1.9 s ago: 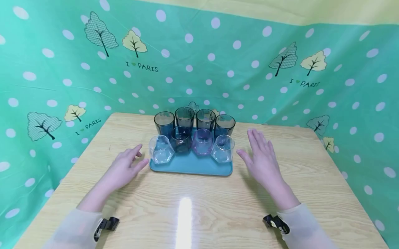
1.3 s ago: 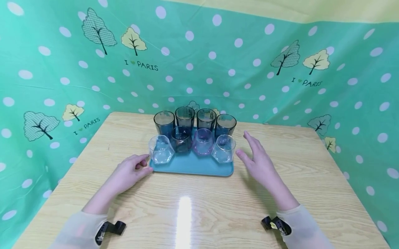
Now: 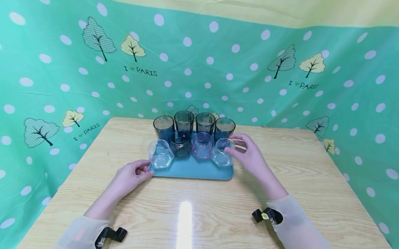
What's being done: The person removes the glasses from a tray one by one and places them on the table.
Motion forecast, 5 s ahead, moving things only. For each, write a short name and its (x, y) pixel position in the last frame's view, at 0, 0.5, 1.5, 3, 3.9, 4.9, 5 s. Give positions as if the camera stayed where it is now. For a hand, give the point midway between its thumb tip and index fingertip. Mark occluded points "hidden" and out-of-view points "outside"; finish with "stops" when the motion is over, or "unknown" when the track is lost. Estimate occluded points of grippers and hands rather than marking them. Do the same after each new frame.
tall smoky gray glass: (224, 130) (224, 130) (224, 129) (244, 123) (288, 132) (299, 137) (299, 138)
right hand: (226, 143) (227, 127) (224, 135) (248, 125) (294, 131) (305, 136) (306, 136)

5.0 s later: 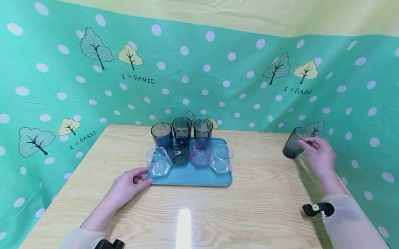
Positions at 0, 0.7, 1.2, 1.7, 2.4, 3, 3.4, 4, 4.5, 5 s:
right hand: (302, 141) (307, 135) (279, 119) (239, 117) (209, 120) (203, 124) (201, 126) (200, 126) (200, 126) (203, 124)

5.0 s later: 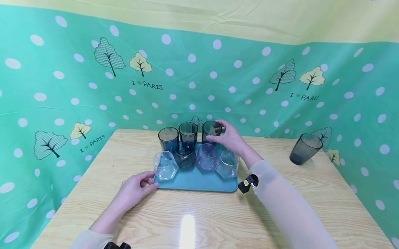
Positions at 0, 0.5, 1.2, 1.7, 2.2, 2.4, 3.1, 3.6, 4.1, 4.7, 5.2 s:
tall smoky gray glass: (211, 133) (219, 129) (245, 129) (260, 133) (271, 140) (276, 142) (280, 147) stops
right hand: (209, 129) (220, 123) (246, 124) (263, 126) (275, 132) (279, 134) (285, 139) (287, 139) (288, 141) (291, 142) (288, 132)

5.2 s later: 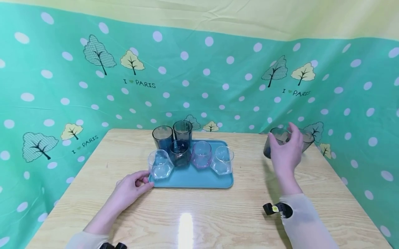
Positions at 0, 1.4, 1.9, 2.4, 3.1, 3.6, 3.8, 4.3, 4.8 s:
tall smoky gray glass: (183, 133) (183, 133) (183, 133) (183, 133) (183, 133) (184, 133) (186, 130) (200, 120) (220, 116)
right hand: (281, 127) (196, 123) (185, 126) (183, 127) (180, 129) (182, 128) (184, 125) (198, 115) (221, 111)

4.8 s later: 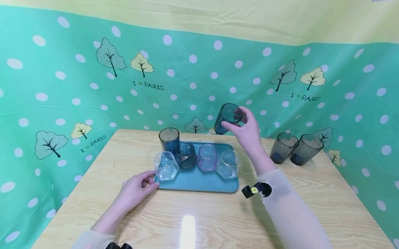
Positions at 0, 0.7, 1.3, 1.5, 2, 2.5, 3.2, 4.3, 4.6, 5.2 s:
tall smoky gray glass: (227, 119) (248, 127) (257, 138) (258, 141) (259, 145) stops
left hand: (154, 180) (155, 179) (155, 179) (155, 179) (155, 179) (155, 179) (154, 178) (150, 176) (149, 176) (146, 176)
right hand: (228, 114) (251, 123) (260, 133) (260, 136) (262, 139) (264, 139) (267, 141) (249, 126) (218, 121) (174, 129)

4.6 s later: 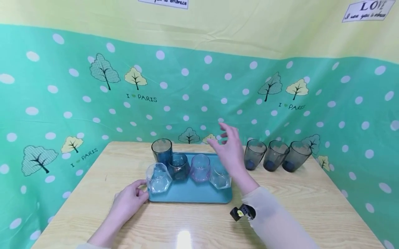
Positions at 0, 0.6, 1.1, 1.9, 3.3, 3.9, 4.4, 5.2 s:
tall smoky gray glass: (163, 151) (163, 151) (163, 151) (159, 154) (168, 139) (200, 122) (226, 130) (234, 147)
right hand: (211, 131) (168, 140) (158, 143) (156, 148) (165, 133) (199, 115) (225, 125) (235, 142)

